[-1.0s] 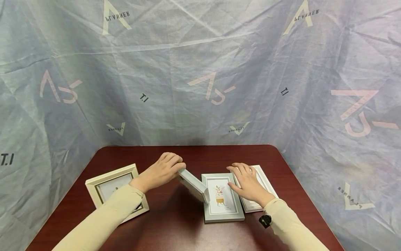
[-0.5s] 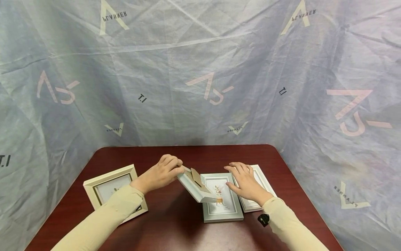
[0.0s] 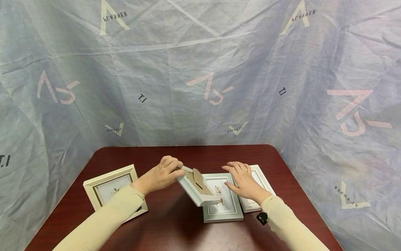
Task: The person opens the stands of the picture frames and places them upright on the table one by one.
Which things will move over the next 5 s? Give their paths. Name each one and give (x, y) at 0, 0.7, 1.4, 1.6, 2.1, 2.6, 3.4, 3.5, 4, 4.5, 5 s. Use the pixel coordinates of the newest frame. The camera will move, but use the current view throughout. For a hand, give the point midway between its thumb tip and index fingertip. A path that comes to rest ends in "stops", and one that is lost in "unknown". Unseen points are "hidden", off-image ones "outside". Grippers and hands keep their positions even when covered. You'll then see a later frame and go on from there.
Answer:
right hand: (224, 176) (211, 177) (204, 176) (203, 176) (203, 176) (206, 173) (211, 170) (211, 170) (212, 169) (222, 167) (230, 167)

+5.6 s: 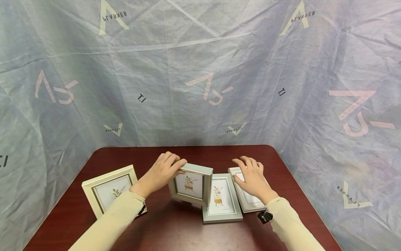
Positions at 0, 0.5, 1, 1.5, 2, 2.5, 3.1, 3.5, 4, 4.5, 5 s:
champagne-silver picture frame: (190, 185) (188, 181) (188, 181) (189, 183) (188, 183) (183, 179) (173, 172) (170, 172) stops
left hand: (185, 167) (184, 164) (183, 165) (184, 164) (184, 165) (178, 161) (169, 155) (165, 156) (161, 157) (161, 155) (163, 153)
right hand: (234, 169) (232, 169) (218, 178) (210, 182) (209, 182) (203, 177) (193, 170) (188, 169) (185, 170) stops

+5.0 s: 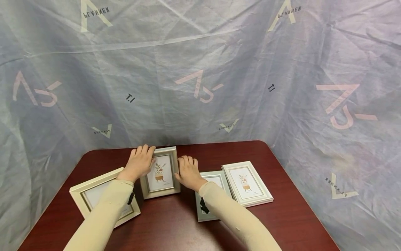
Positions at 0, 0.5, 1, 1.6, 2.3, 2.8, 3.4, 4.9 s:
left hand: (155, 154) (157, 154) (162, 158) (173, 168) (183, 179) (186, 188) (188, 196) (179, 183)
right hand: (177, 167) (178, 167) (182, 171) (195, 176) (206, 178) (207, 177) (208, 176) (211, 169)

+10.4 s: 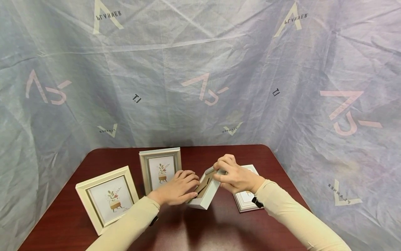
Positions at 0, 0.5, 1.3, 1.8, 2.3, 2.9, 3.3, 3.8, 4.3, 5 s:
pale gray-green picture frame: (205, 188) (205, 189) (208, 189) (211, 186) (215, 181) (217, 173) (217, 174) (215, 177) (212, 179) (205, 183)
left hand: (199, 190) (196, 187) (189, 178) (174, 174) (170, 172) (171, 172) (181, 177) (196, 176) (196, 177) (189, 181)
right hand: (216, 181) (217, 182) (217, 180) (219, 178) (219, 168) (220, 157) (219, 155) (216, 156) (213, 158) (204, 163)

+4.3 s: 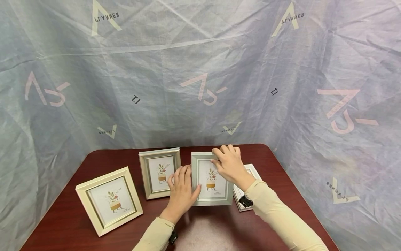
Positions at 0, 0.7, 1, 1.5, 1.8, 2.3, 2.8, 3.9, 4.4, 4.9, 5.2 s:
pale gray-green picture frame: (212, 178) (205, 182) stops
left hand: (196, 176) (189, 180) (187, 182) (187, 183) (187, 183) (188, 181) (197, 184) (224, 214) (232, 224) (236, 224) (234, 221)
right hand: (212, 158) (204, 162) (202, 164) (203, 165) (203, 165) (205, 162) (218, 156) (251, 162) (257, 173) stops

